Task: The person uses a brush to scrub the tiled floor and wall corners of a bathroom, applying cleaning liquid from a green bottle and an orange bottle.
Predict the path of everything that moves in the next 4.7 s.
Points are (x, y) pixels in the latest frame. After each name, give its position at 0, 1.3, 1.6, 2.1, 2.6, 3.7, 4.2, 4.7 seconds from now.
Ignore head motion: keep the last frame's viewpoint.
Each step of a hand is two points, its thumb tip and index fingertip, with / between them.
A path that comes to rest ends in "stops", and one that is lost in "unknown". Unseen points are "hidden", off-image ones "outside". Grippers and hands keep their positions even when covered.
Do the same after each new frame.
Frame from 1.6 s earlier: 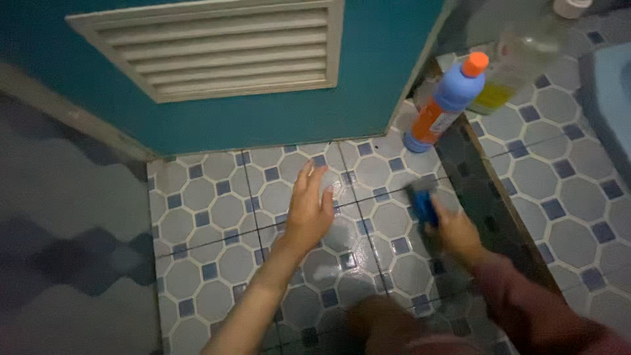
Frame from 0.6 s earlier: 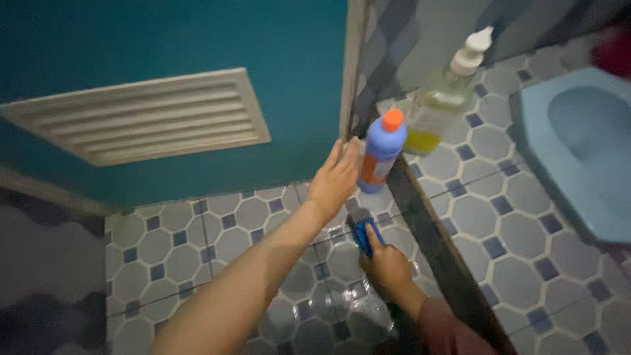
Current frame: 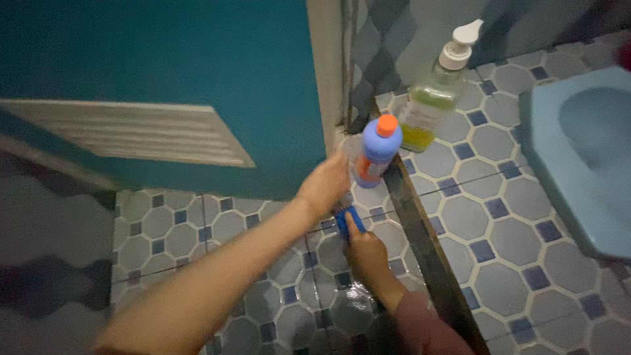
blue scrub brush: (348, 221) (268, 224) (296, 167) (301, 175) (275, 148) (287, 145) (284, 146) (280, 147)
teal door with white vent: (158, 138) outside (47, 317) stops
left hand: (332, 179)/(332, 164) outside/(167, 317) (222, 237)/(199, 221) (249, 204)/(234, 193) (214, 218)/(200, 210) (148, 210)/(131, 193) (135, 191)/(119, 180) (136, 192)/(122, 181)
right hand: (350, 246)/(350, 214) (279, 244)/(269, 222) (295, 193)/(297, 160) (307, 196)/(306, 168) (281, 167)/(278, 139) (284, 151)/(286, 141) (174, 194)/(182, 184) (266, 149)/(271, 141)

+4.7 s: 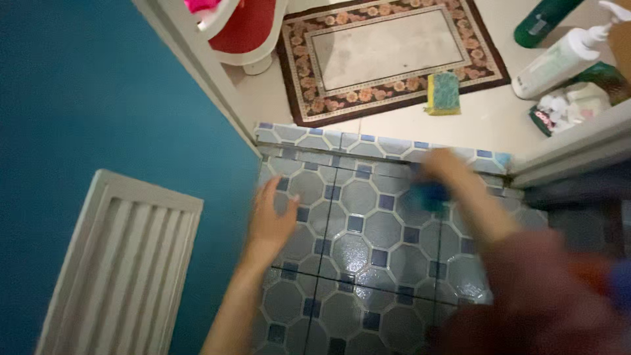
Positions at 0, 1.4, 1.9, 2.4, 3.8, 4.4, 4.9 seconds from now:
blue scrub brush: (425, 179) (271, 161) (465, 154) (488, 155) (435, 194) (448, 212) (466, 201)
left hand: (295, 199)/(277, 175) (266, 167)/(243, 142) (278, 173)/(255, 144) (299, 173)/(276, 142) (273, 188)/(253, 163) (317, 185)/(300, 155) (417, 191)/(405, 160)
right hand: (408, 174)/(414, 166) (278, 169)/(279, 167) (450, 165)/(473, 145) (460, 170)/(477, 150) (403, 207)/(423, 182) (435, 231)/(450, 207) (447, 216)/(473, 192)

